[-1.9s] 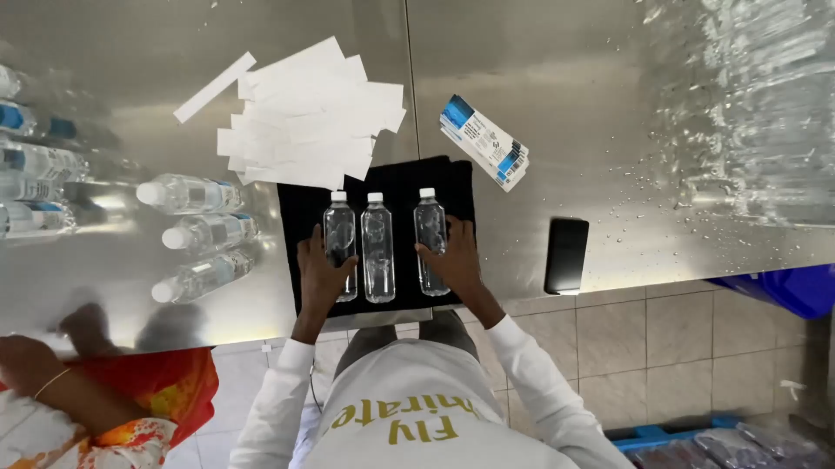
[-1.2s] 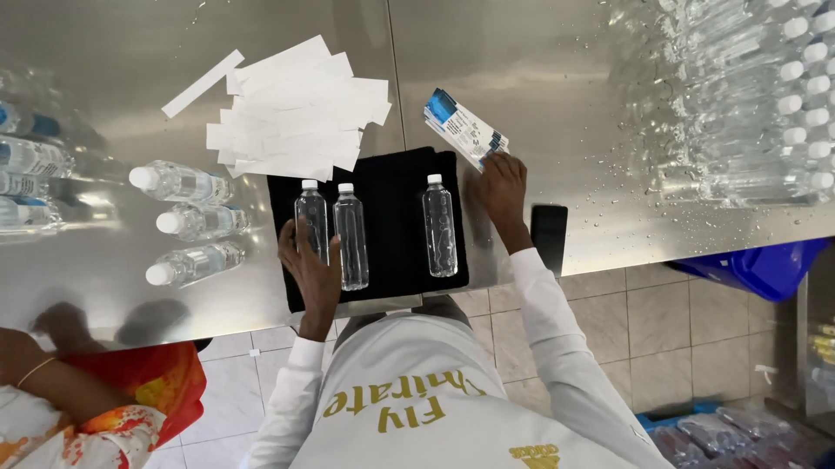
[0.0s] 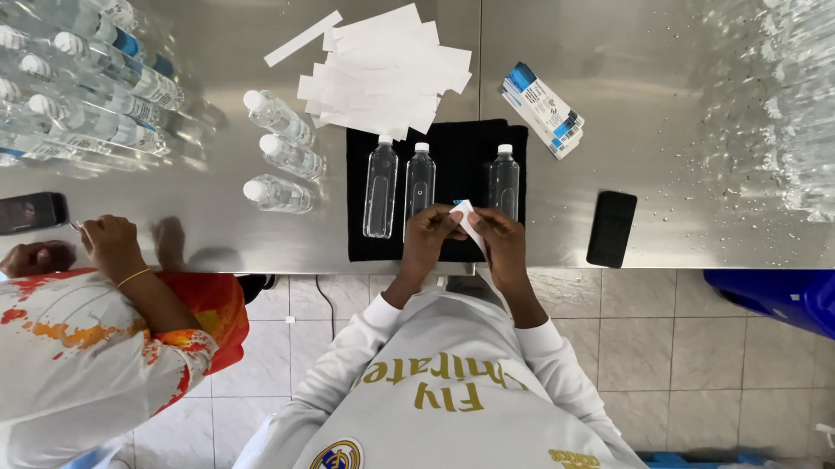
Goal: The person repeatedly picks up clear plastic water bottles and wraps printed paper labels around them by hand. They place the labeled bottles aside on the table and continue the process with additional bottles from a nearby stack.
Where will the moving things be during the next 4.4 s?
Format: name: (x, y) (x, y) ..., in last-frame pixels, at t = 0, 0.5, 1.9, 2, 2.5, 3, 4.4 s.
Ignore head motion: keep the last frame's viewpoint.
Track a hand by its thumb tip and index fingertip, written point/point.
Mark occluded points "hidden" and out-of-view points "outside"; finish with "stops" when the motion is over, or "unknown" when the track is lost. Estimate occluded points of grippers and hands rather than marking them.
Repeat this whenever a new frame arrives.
blue and white printed label: (468, 221) (425, 193) (565, 184) (549, 192) (482, 184) (513, 216) (493, 222)
white backing paper strip: hidden (419, 225) (401, 88) (401, 88) hidden hidden hidden
left hand: (458, 213)/(462, 211) (410, 178)/(415, 173) (397, 90)/(349, 79) (456, 165)/(455, 143) (470, 205)/(465, 188) (497, 218)/(491, 227) (475, 227)/(458, 220)
right hand: (470, 214)/(470, 210) (466, 259)/(464, 246) (580, 196)/(581, 190) (555, 199)/(558, 190) (523, 228)/(515, 219) (533, 214)/(525, 222) (510, 227)/(529, 209)

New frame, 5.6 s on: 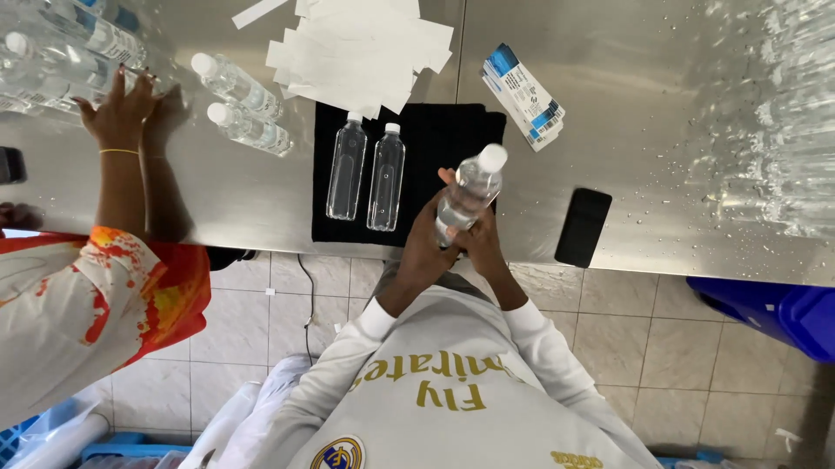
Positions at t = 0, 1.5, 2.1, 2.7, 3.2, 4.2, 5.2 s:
clear water bottle: (470, 195) (224, 149) stops
blue and white printed label: (522, 91) (507, 82) (367, 178) (434, 175) (381, 146) (391, 167) (497, 130)
white backing paper strip: hidden hidden hidden hidden (403, 203) hidden (383, 59)
left hand: (469, 232)/(447, 185) (260, 176)/(194, 159) (374, 171)/(376, 161) (431, 179)/(436, 175) (385, 142)/(389, 134) (410, 162)/(432, 153) (327, 46)/(344, 43)
right hand: (430, 218)/(456, 172) (540, 116)/(547, 118) (427, 198)/(429, 178) (462, 169)/(465, 166) (456, 197)/(458, 178) (418, 177)/(418, 174) (557, 153)/(554, 151)

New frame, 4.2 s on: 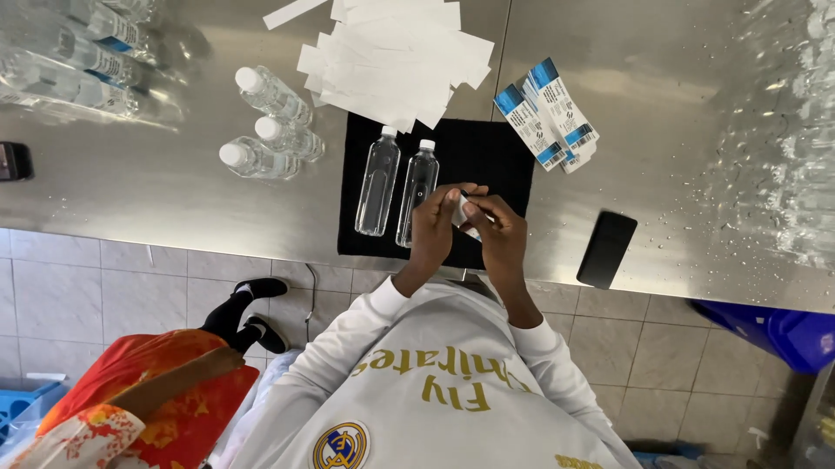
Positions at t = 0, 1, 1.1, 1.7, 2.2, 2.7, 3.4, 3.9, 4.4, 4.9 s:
clear water bottle: (416, 191) (416, 191) (416, 191) (418, 196) (464, 200) (464, 200) (464, 200) (464, 200) (461, 195) (452, 187)
blue and white printed label: (463, 212) (549, 168) (557, 179) (333, 181) (447, 220) (464, 232) (457, 232) (449, 229) (448, 216) (430, 210)
left hand: (458, 189)/(479, 180) (361, 51)/(379, 49) (372, 34)/(330, 29) (331, 190)/(325, 179) (436, 206)/(435, 235) (450, 222)/(438, 230) (442, 223)/(434, 226) (442, 218)/(435, 222) (443, 211)/(435, 217) (435, 210)/(424, 208)
right hand: (465, 205)/(463, 200) (601, 184)/(594, 180) (588, 186)/(585, 180) (396, 208)/(446, 169) (465, 237)/(492, 210) (488, 236)/(492, 231) (480, 238)/(485, 230) (479, 242)/(510, 228) (441, 216)/(470, 206) (440, 192)/(441, 189)

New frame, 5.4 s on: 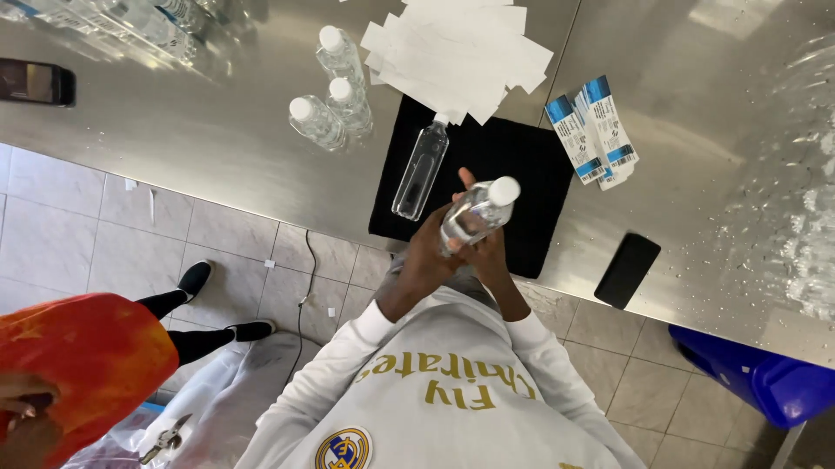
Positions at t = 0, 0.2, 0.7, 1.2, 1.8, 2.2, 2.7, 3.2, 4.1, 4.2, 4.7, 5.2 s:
clear water bottle: (476, 215) (384, 215) (253, 156) (258, 148) stops
blue and white printed label: (463, 228) (381, 225) (264, 159) hidden hidden hidden hidden hidden hidden hidden hidden hidden
blue and white printed label: (574, 138) (574, 138) (573, 134) (571, 133) (569, 136) (550, 160) (504, 208) (511, 217) (503, 209) (505, 205) (506, 221) (575, 173)
white backing paper strip: hidden hidden hidden hidden hidden hidden hidden hidden (487, 246) (485, 222) (501, 207) (448, 59)
left hand: (479, 251)/(460, 201) (409, 236)/(373, 202) (297, 154)/(248, 148) (335, 197)/(290, 194) (467, 209)/(469, 190) (507, 185)/(506, 167) (487, 178)/(479, 169) (508, 206)/(516, 205) (495, 189)/(498, 171) (441, 181)/(450, 178) (494, 196)/(510, 203) (442, 36)/(387, 34)
right hand: (446, 247)/(467, 181) (454, 196)/(467, 167) (567, 164)/(577, 151) (563, 152)/(577, 147) (570, 164)/(583, 155) (571, 181)/(565, 182) (534, 230)/(527, 223) (513, 211)/(513, 199) (531, 207)/(526, 202) (545, 204)/(538, 201) (510, 209)/(511, 204) (599, 195)/(598, 187)

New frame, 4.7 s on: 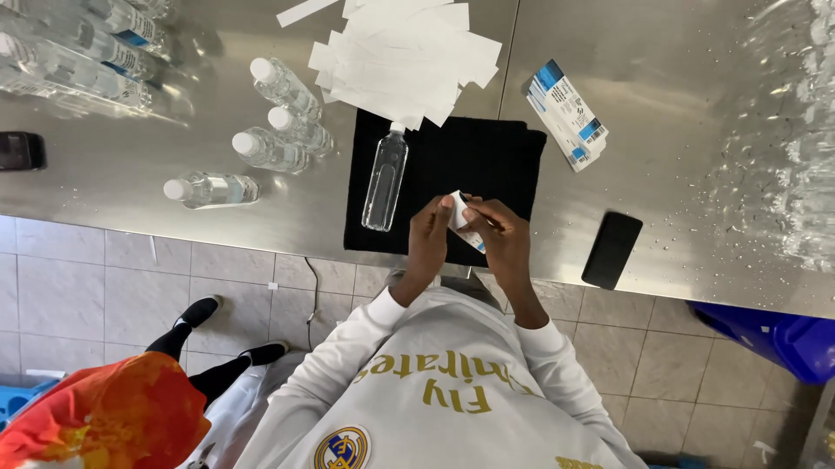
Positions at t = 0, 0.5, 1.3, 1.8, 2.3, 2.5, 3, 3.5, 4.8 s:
clear water bottle: (385, 180) (385, 180) (385, 180) (385, 180) (385, 180) (385, 180) (385, 180) (385, 180) (404, 171)
blue and white printed label: (466, 221) (524, 164) (390, 212) (398, 203) (383, 206) (384, 206) (383, 205) (384, 205) (378, 193)
white backing paper strip: (457, 208) (386, 70) hidden hidden hidden hidden hidden hidden hidden
left hand: (447, 200)/(467, 203) (372, 50)/(325, 55) (383, 205)/(386, 205) (352, 223)/(364, 243) (363, 204)/(361, 203) (364, 203)/(363, 205) (362, 206)/(362, 210) (368, 203)/(367, 203) (350, 216)/(318, 199)
right hand: (464, 211)/(465, 205) (546, 184)/(548, 174) (467, 224)/(460, 213) (412, 204)/(416, 204) (405, 211)/(409, 209) (404, 209)/(410, 207) (401, 209)/(409, 205) (394, 207)/(401, 205) (386, 189)/(389, 172)

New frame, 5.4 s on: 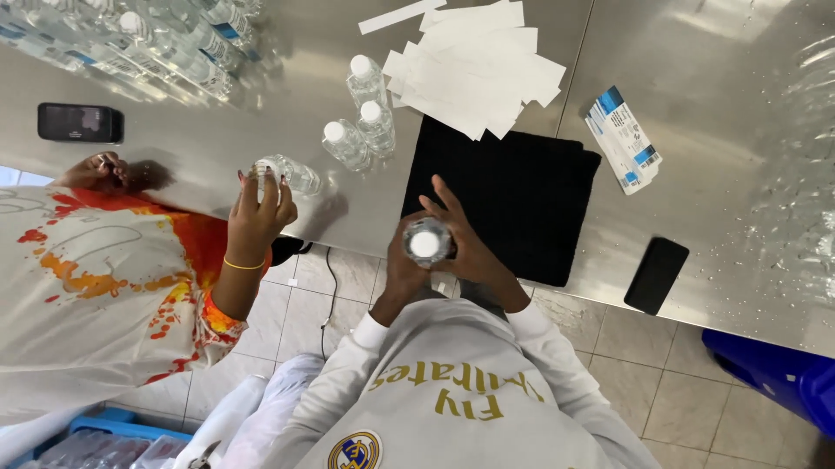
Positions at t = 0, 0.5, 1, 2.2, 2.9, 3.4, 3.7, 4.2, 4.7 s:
clear water bottle: (427, 242) (331, 176) hidden hidden (331, 178) stops
clear water bottle: hidden hidden hidden outside (454, 209) (426, 194) stops
clear water bottle: hidden hidden hidden outside (500, 220) (462, 203) (473, 198) (483, 205) (483, 205)
clear water bottle: hidden hidden outside outside (537, 225) (545, 228) stops
blue and white printed label: (622, 138) (622, 138) (622, 138) (622, 138) (622, 138) (622, 138) (622, 138) (605, 154) (558, 208)
left hand: (448, 248)/(427, 213) (340, 173)/(350, 175) (636, 206)/(630, 178) (828, 275)/outside (481, 204)/(448, 193) (488, 226)/(470, 181) (475, 216)/(482, 176) (533, 204)/(524, 179) (544, 208)/(544, 201)
right hand: (418, 264)/(428, 190) (618, 250)/(645, 233) outside (811, 273)/outside (521, 225)/(542, 215) (535, 220)/(562, 221) (613, 169)/(627, 151) (624, 184)/(622, 177) (552, 223)/(565, 204)

